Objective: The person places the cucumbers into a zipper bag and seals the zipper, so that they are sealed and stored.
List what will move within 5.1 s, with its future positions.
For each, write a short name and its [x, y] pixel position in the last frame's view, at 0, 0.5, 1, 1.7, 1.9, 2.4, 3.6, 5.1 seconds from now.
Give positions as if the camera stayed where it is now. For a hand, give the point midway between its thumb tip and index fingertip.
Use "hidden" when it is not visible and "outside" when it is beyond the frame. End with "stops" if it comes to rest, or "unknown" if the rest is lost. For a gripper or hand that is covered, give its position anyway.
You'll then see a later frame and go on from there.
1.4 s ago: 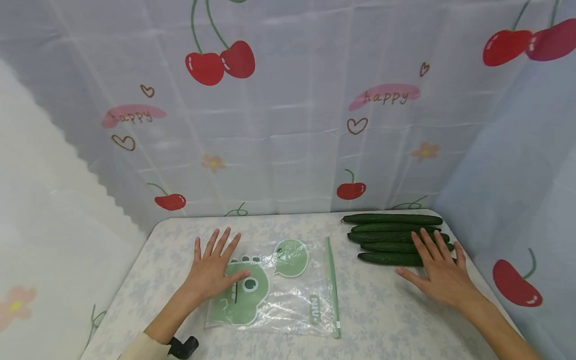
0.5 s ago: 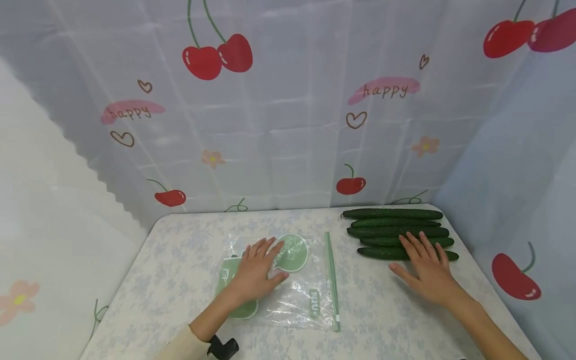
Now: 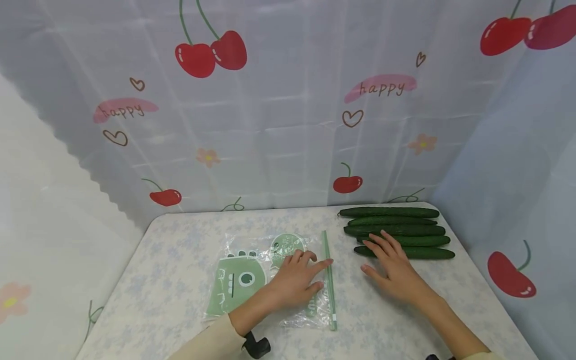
left hand: [330, 272] [325, 272] [322, 273] [324, 274] [321, 273] [316, 271] [310, 269] [316, 260]
right hand: [366, 255] [347, 261] [330, 270] [329, 271] [329, 271] [329, 272] [329, 273] [347, 271]

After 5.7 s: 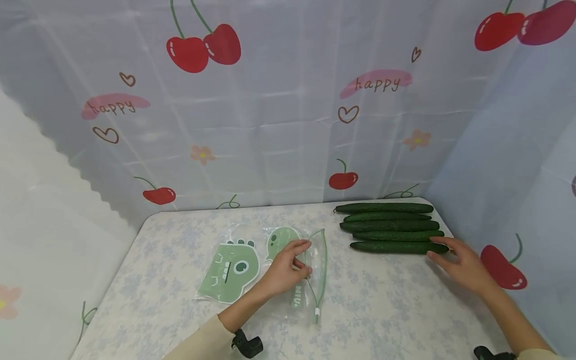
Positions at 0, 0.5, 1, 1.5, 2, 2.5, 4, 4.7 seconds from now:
long green cucumber: [400, 247] [400, 247] [405, 249] [408, 250] [386, 250] [354, 247] [306, 242] [301, 246]
left hand: [314, 255] [312, 256] [312, 256] [313, 258] [313, 256] [315, 256] [328, 262] [324, 263]
right hand: [431, 246] [434, 248] [446, 251] [450, 253] [430, 251] [392, 249] [338, 243] [337, 248]

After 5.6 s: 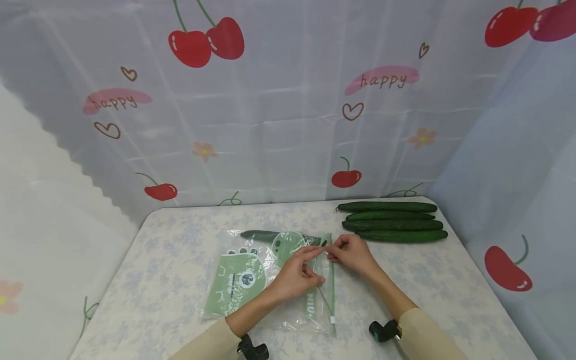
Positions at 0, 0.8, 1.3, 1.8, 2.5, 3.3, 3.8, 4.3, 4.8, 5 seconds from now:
long green cucumber: [400, 236] [400, 236] [400, 236] [401, 235] [404, 238] [409, 247] [394, 250] [365, 252] [339, 251] [329, 251]
right hand: [331, 250] [336, 250] [402, 241] [449, 231] [448, 233] [456, 247] [439, 250] [409, 252] [382, 252] [372, 253]

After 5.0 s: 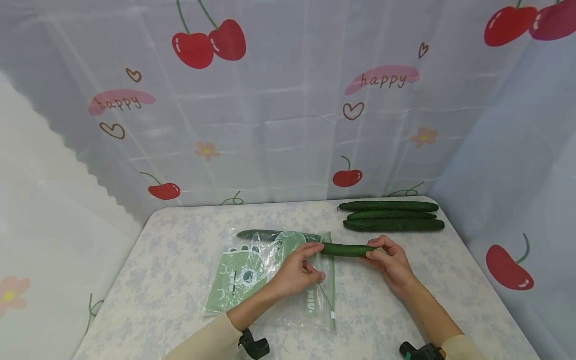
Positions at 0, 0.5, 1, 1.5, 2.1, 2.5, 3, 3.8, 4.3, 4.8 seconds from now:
long green cucumber: [330, 249] [307, 248] [294, 247] [294, 247] [282, 245] stops
long dark green cucumber: [394, 225] [394, 225] [394, 225] [394, 225] [394, 225] [394, 225] [394, 225] [394, 225] [398, 225] [407, 234]
left hand: [327, 261] [327, 259] [325, 259] [324, 259] [321, 258] [321, 258] [316, 257] stops
right hand: [373, 252] [349, 250] [333, 250] [335, 249] [330, 251] [330, 252] [360, 245] [443, 222] [444, 222] [456, 236]

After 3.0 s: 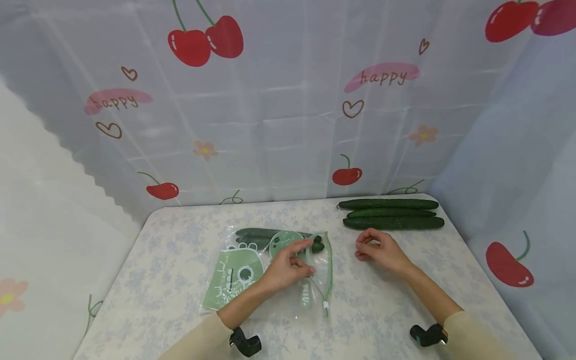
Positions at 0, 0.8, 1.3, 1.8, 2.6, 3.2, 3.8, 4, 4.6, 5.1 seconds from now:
long dark green cucumber: [393, 223] [393, 223] [397, 224] [407, 232] [388, 262] [353, 258] [323, 256] [312, 255] [300, 256] [287, 257]
right hand: [360, 244] [442, 220] [444, 220] [456, 234] [440, 259] [397, 256] [363, 257] [353, 257] [328, 261] [330, 258]

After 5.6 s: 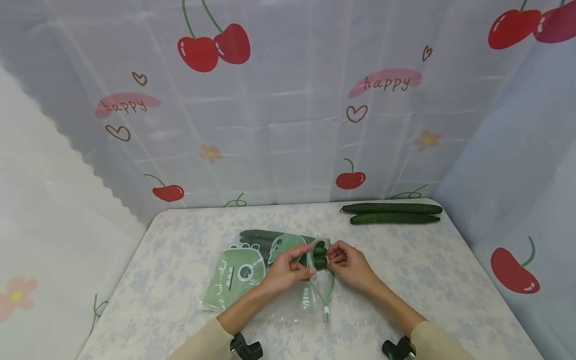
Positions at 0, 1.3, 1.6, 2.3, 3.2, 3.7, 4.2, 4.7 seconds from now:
slim green cucumber: [395, 218] [395, 218] [395, 218] [397, 219] [395, 235] [391, 257] [372, 276] [342, 276]
right hand: [330, 259] [417, 228] [440, 219] [437, 227] [440, 246] [448, 266] [429, 279] [394, 279]

